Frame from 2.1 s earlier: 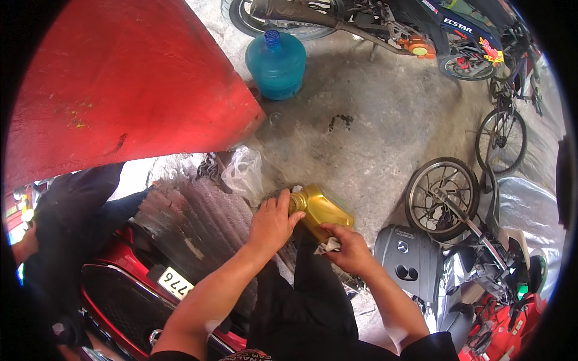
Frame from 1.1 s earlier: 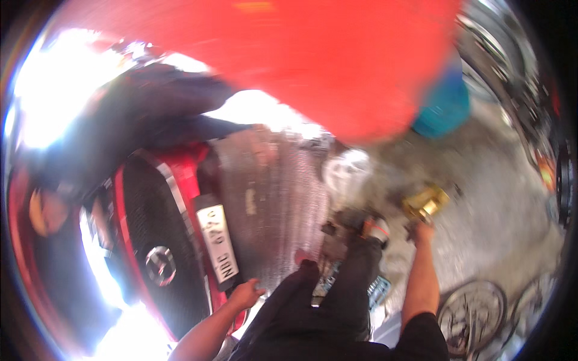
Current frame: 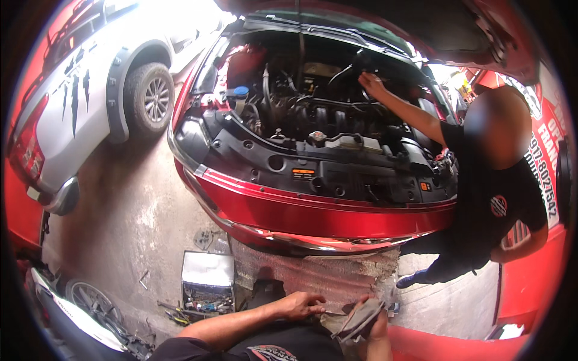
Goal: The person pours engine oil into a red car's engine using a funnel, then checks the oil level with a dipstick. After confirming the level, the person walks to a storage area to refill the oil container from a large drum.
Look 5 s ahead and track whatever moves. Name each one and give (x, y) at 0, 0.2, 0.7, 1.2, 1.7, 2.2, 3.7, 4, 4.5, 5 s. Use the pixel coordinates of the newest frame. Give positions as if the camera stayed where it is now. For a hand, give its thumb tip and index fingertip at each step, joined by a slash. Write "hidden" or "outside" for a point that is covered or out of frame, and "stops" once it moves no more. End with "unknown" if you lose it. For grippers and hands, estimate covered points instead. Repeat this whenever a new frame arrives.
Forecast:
grey cloth rag: (354, 322) (340, 279) (335, 215) (334, 173) (268, 158) (223, 126) (314, 173) (300, 160) (329, 162) (313, 153)
left hand: (323, 308)/(323, 299) (320, 286)/(329, 275) (308, 264)/(316, 237) (250, 203)/(251, 187) (256, 177)/(265, 148) (222, 135)/(222, 130) (296, 171)/(303, 167) (255, 173)/(266, 143) (225, 172)/(224, 150) (224, 164)/(226, 144)
right hand: (381, 305)/(364, 302) (347, 274)/(353, 250) (337, 199)/(333, 196) (343, 159)/(333, 166) (294, 151)/(274, 155) (280, 170)/(279, 172) (308, 184)/(313, 182) (292, 164)/(301, 160) (332, 173)/(334, 171) (310, 168)/(311, 165)

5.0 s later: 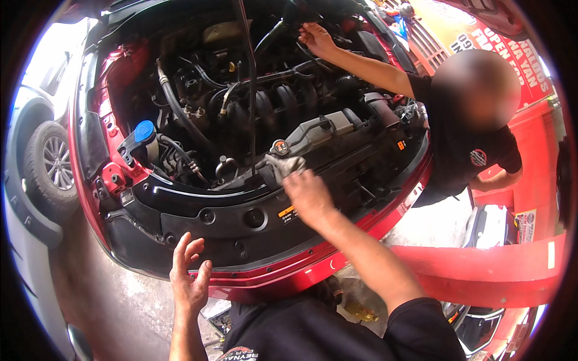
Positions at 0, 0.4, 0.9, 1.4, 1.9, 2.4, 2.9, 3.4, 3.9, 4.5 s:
grey cloth rag: (285, 166) (338, 137) (338, 141) (364, 134) (353, 131) (347, 130) stops
black long-spout funnel: (289, 18) (289, 18) (289, 18) (289, 18) (289, 18) (289, 18) (283, 9) (272, 3) outside outside
left hand: (209, 264)/(188, 235) (199, 273)/(179, 247) (196, 278)/(174, 257) (184, 282)/(156, 259) (191, 238)/(180, 213) (234, 90)/(231, 82) (271, 44)/(248, 29) (269, 42)/(266, 34) (265, 30)/(262, 22) (268, 21)/(264, 11)
right hand: (293, 189)/(291, 183) (351, 153)/(344, 137) (349, 168)/(341, 154) (368, 154)/(361, 134) (353, 139)/(352, 131) (341, 140)/(348, 132) stops

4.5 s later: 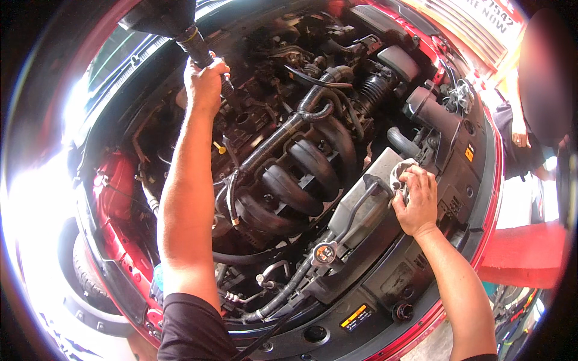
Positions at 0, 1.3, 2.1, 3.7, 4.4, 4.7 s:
black long-spout funnel: (176, 22) (174, 32) (181, 66) (198, 49) (209, 52) (210, 53)
left hand: (226, 64)/(212, 54) (226, 71)/(212, 62) (236, 101)/(224, 95) (242, 98)/(233, 91) stops

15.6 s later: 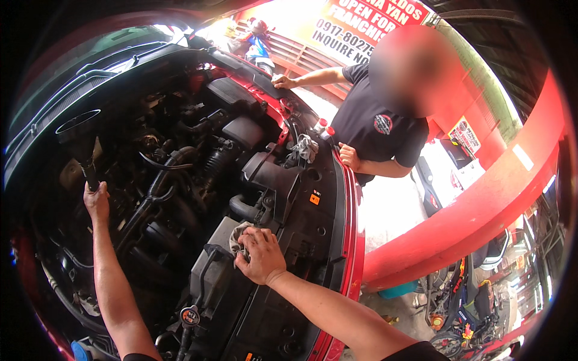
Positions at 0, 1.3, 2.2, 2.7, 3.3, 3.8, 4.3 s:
black long-spout funnel: (82, 143) (82, 138) (67, 150) (72, 124) (53, 129) (46, 124) (42, 124)
left hand: (103, 181)/(101, 183) (104, 183)/(102, 184) (103, 179)/(101, 180) (99, 167)/(98, 165) (90, 161)/(88, 158) (87, 155)/(84, 152) (86, 155)/(82, 151)

